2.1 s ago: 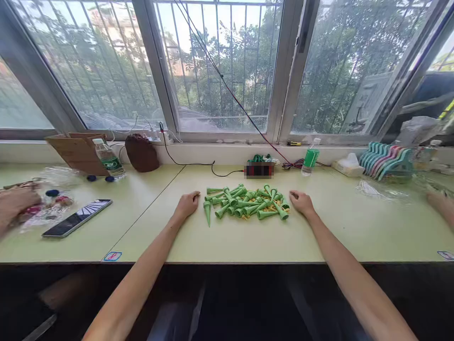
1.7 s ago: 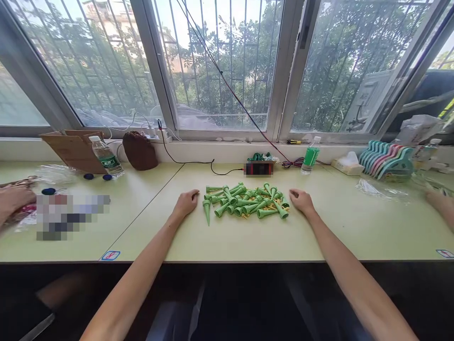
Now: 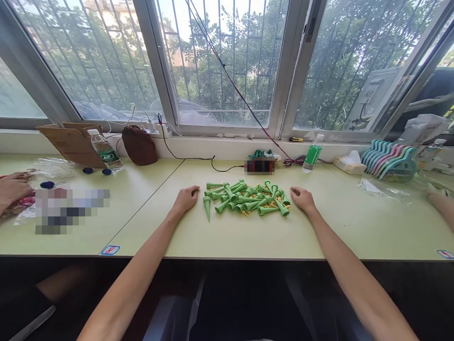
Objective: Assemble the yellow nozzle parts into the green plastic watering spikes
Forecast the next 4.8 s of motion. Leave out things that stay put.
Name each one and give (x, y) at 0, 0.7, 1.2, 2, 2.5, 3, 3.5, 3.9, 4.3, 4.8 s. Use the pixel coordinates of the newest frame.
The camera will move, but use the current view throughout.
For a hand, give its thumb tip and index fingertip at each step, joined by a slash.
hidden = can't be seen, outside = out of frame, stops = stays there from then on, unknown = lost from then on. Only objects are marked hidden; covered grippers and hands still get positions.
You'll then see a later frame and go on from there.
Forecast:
small yellow nozzle: hidden hidden hidden hidden hidden (253, 185) (247, 195) (247, 197) (247, 194) (247, 193)
left hand: (196, 192)/(201, 188) (197, 192)/(201, 188) (196, 191)/(201, 190) (197, 190)/(201, 190) (239, 192)/(241, 184) (242, 189)/(238, 175) (241, 185)/(241, 181) (247, 193)/(244, 182) stops
right hand: (292, 191)/(289, 189) (294, 191)/(290, 186) (241, 200)/(237, 195) (243, 194)/(240, 187) (254, 183)/(254, 176) (252, 185)/(250, 184) (249, 197)/(248, 199) (249, 199)/(247, 200) (248, 199)/(248, 200) (248, 195)/(247, 196)

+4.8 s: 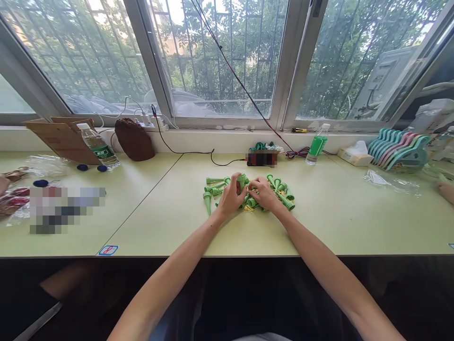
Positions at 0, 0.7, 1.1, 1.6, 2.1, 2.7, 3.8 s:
right hand: (249, 190)/(248, 190) (251, 180)/(248, 180) (252, 179)/(250, 177) (250, 181)/(247, 183) stops

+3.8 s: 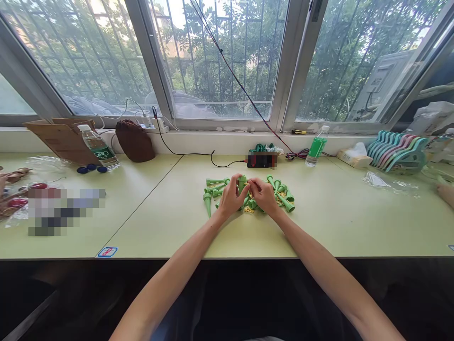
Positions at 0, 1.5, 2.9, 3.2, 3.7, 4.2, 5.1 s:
left hand: (248, 186)/(243, 177) (245, 191)/(245, 177) (247, 192)/(247, 179) (249, 193)/(249, 180) (242, 185)/(242, 175) (242, 186)/(243, 177) (232, 175)/(234, 188)

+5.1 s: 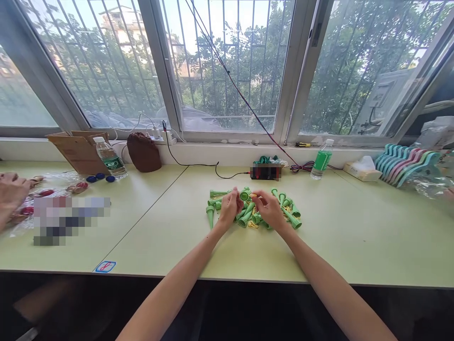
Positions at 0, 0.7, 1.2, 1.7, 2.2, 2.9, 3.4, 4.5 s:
left hand: (237, 187)/(239, 200) (249, 195)/(247, 195) (244, 191)/(242, 204) (245, 191)/(248, 210) (252, 200)/(249, 200) (240, 188)/(247, 209) (247, 193)/(249, 204) (244, 190)/(246, 212)

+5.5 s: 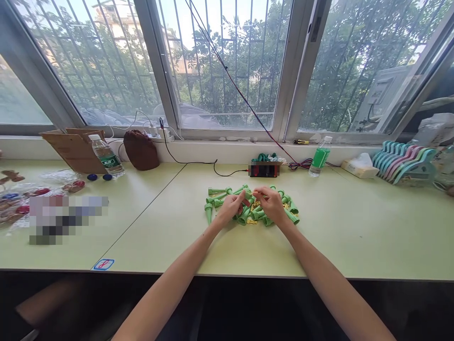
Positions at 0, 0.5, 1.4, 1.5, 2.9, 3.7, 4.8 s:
left hand: (245, 191)/(250, 207) (251, 197)/(249, 200) (251, 194)/(248, 196) (247, 191)/(246, 190) (247, 194)/(254, 206) (246, 192)/(249, 205) (245, 193)/(243, 187)

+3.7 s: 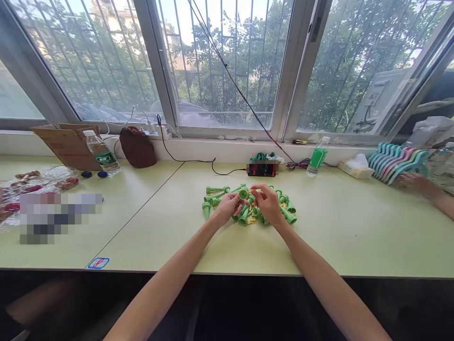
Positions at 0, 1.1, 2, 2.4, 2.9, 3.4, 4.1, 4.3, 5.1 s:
left hand: (244, 191)/(246, 204) (243, 192)/(241, 187) (247, 191)/(248, 192) (247, 191)/(247, 205) (253, 200)/(246, 206) (250, 198)/(247, 197) (242, 188)/(249, 205) (243, 189)/(250, 203) (250, 198)/(252, 195)

